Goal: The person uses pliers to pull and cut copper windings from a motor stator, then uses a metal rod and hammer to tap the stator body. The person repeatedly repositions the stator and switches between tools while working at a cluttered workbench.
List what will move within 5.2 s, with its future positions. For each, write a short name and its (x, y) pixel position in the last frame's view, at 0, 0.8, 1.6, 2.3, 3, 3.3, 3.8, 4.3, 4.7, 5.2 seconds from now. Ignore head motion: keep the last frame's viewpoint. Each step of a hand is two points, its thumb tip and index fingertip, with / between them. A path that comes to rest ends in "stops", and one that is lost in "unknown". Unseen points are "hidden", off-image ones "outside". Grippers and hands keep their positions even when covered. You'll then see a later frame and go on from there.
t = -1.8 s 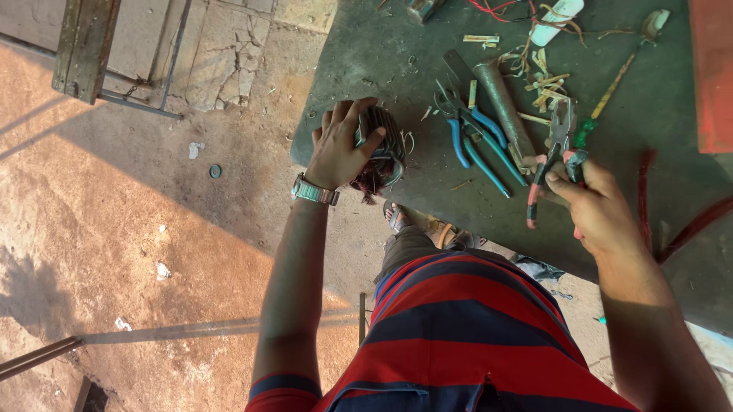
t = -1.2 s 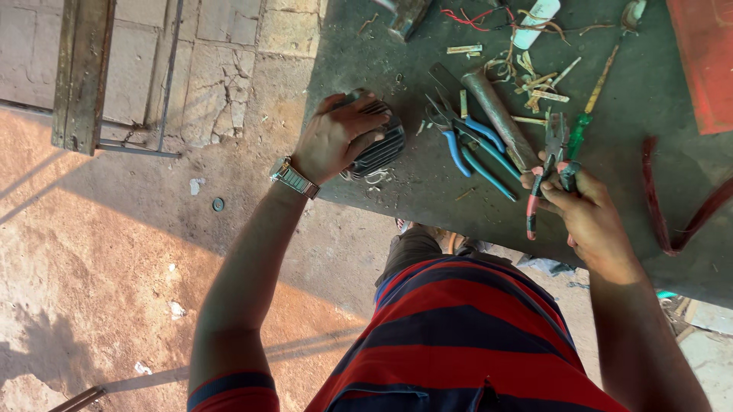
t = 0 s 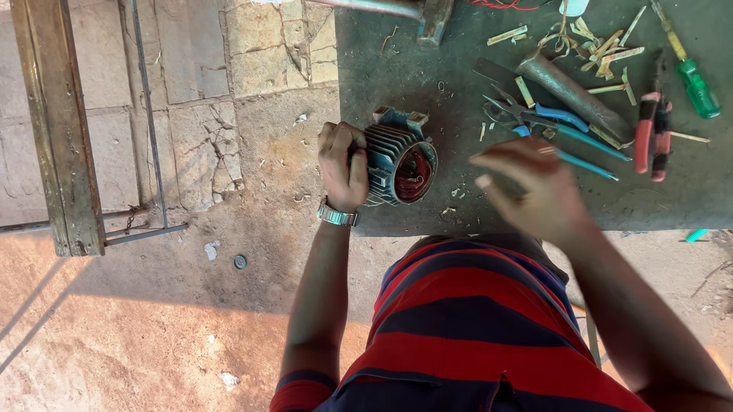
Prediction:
finned motor stator: (395, 164) (389, 161) (386, 162) (373, 167) (370, 167) (367, 172) (367, 182) (365, 176) (376, 165) (404, 146)
left hand: (361, 153)/(359, 148) (351, 152)/(352, 145) (385, 192)/(361, 136) (376, 187)/(344, 149) (380, 201)/(333, 147) (379, 207)/(336, 152) (377, 212)/(328, 168) (349, 181)/(328, 151) (374, 169)/(345, 147) (409, 153)/(400, 113)
right hand: (476, 182)/(473, 160) (502, 141)/(517, 93) (415, 173)/(407, 125) (398, 183)/(389, 128) (387, 193)/(398, 139) (389, 197)/(390, 141) (389, 206)/(383, 147) (375, 199)/(377, 139) (375, 191)/(376, 133) (419, 153)/(409, 103)

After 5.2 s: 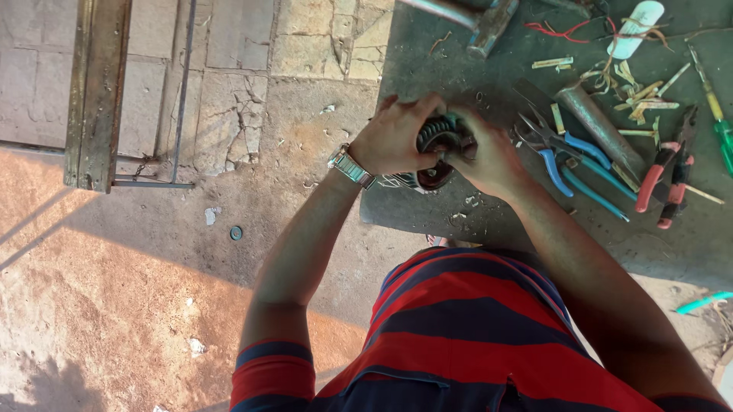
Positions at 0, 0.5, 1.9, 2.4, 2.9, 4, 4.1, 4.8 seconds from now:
finned motor stator: (433, 147) (431, 135) (470, 129) (476, 131) (467, 124) (461, 139) (452, 144) (450, 150)
flat steel ruler: (561, 124) (561, 124) hidden hidden hidden outside outside outside
left hand: (436, 154)/(437, 114) (451, 184)/(415, 127) (455, 174)/(491, 99) (467, 177)/(492, 110) (459, 172)/(483, 92) (469, 190)/(478, 125) (469, 196)/(468, 131) (465, 186)/(420, 157)
right hand: (445, 156)/(448, 107) (457, 146)/(473, 111) (727, 150)/(718, 136) (601, 132)/(620, 93) (518, 97)/(516, 86) outside outside outside

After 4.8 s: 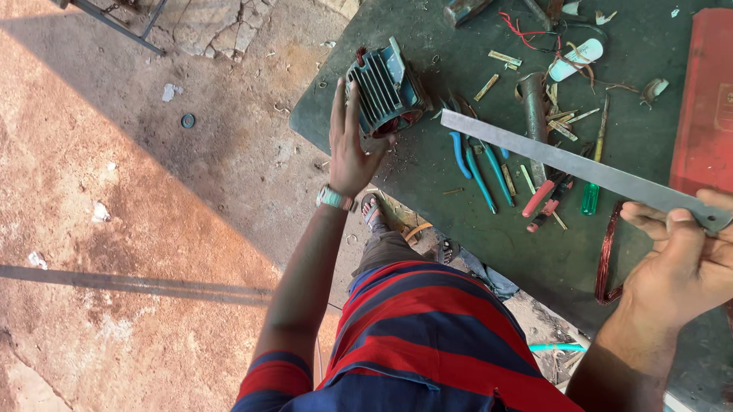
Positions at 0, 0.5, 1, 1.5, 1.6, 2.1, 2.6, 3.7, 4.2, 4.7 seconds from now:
finned motor stator: (385, 92) (398, 79) (387, 78) stops
flat steel ruler: (584, 169) (574, 200) (418, 180) (403, 168) (406, 168) (396, 176) (405, 161) (417, 154) (419, 152) (422, 161)
thick metal rod with flared end: (535, 128) (535, 128) (535, 128) (524, 131) (530, 126) (552, 113) (514, 183) (469, 198) (453, 181) (429, 152)
left hand: (389, 138)/(355, 83) (389, 125)/(386, 57) (406, 228)/(419, 212) (384, 210)/(392, 214) (386, 208)/(397, 207) (395, 220)/(391, 196) (408, 189)/(400, 162) (420, 184)/(414, 159) (425, 185)/(419, 161) (423, 177)/(423, 159)
right hand: (679, 218)/(692, 202) (630, 258)/(641, 266) (403, 276)/(409, 251) (533, 157)/(543, 148) (533, 143)/(558, 126) (563, 111)/(558, 108) (512, 195)/(521, 189) (481, 210)/(490, 214) (474, 189)/(485, 159) (451, 156)/(454, 125)

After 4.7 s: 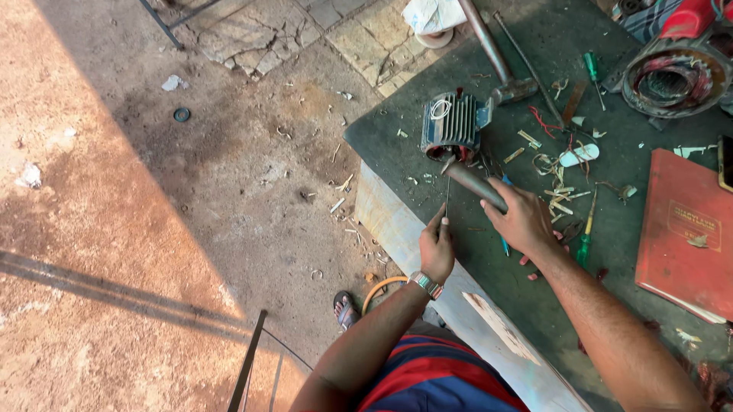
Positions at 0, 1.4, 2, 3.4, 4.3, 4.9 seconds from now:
flat steel ruler: (447, 204) (447, 199) (442, 212) (447, 187) (447, 187) (440, 194)
thick metal rod with flared end: (481, 190) (472, 183) (466, 189) (479, 178) (477, 177) (485, 193)
left hand: (447, 218)/(447, 203) (444, 209)/(447, 229) (436, 215)/(444, 238) (445, 191)/(448, 213) (444, 187)/(446, 208) (436, 196)/(438, 220)
right hand: (484, 203)/(491, 178) (470, 194)/(477, 171) (465, 202)/(474, 180) (478, 194)/(488, 173) (478, 190)/(487, 172) (482, 208)/(491, 193)

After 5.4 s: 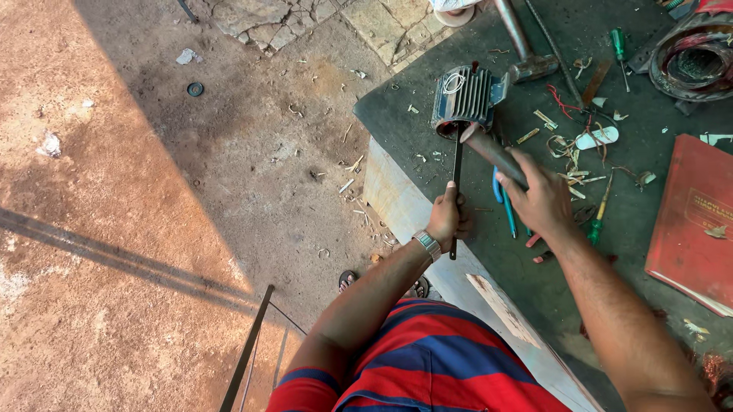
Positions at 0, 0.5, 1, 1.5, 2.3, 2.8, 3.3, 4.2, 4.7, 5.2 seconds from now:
thick metal rod with flared end: (498, 158) (475, 155) (480, 157) (489, 154) (490, 158) (483, 158) (486, 158) (488, 148) (492, 149) (490, 160)
left hand: (451, 178)/(458, 202) (453, 183)/(460, 209) (457, 183)/(464, 208) (457, 171)/(460, 197) (455, 172)/(464, 195) (441, 188)/(464, 193) (450, 181)/(459, 210) (455, 167)/(460, 201) (457, 165)/(461, 198) (454, 171)/(460, 204)
right hand: (499, 175)/(511, 150) (483, 172)/(490, 144) (491, 173)/(495, 146) (498, 169)/(501, 140) (496, 176)/(499, 151) (487, 175)/(493, 147) (493, 174)/(499, 145) (496, 167)/(501, 142) (499, 166)/(507, 140) (493, 181)/(502, 158)

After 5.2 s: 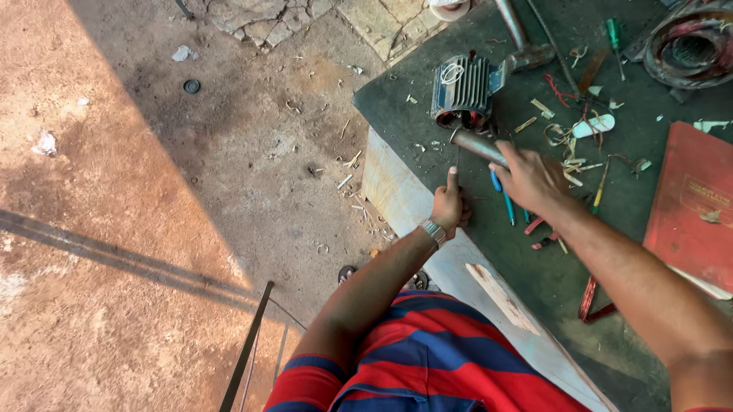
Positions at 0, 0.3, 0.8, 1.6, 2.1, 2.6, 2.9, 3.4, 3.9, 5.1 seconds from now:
flat steel ruler: (457, 162) (455, 168) (456, 175) (460, 153) (462, 169) (465, 179) (464, 180) (465, 187) (464, 182) (462, 161)
thick metal rod with flared end: (487, 150) (483, 153) (480, 159) (515, 194) (516, 192) (480, 152) (491, 148) (491, 155) (491, 153) (493, 136)
left hand: (451, 161)/(458, 195) (449, 171)/(454, 204) (447, 182)/(455, 214) (451, 156)/(459, 188) (452, 181)/(463, 211) (458, 188)/(465, 219) (457, 190)/(462, 222) (457, 196)/(467, 229) (458, 190)/(465, 222) (453, 164)/(461, 195)
right hand: (491, 170)/(499, 147) (488, 172)/(495, 149) (483, 176)/(492, 153) (504, 206)/(512, 201) (506, 206)/(517, 196) (484, 168)/(491, 144) (496, 165)/(502, 140) (496, 173)/(503, 150) (497, 170)/(505, 141) (501, 149)/(505, 124)

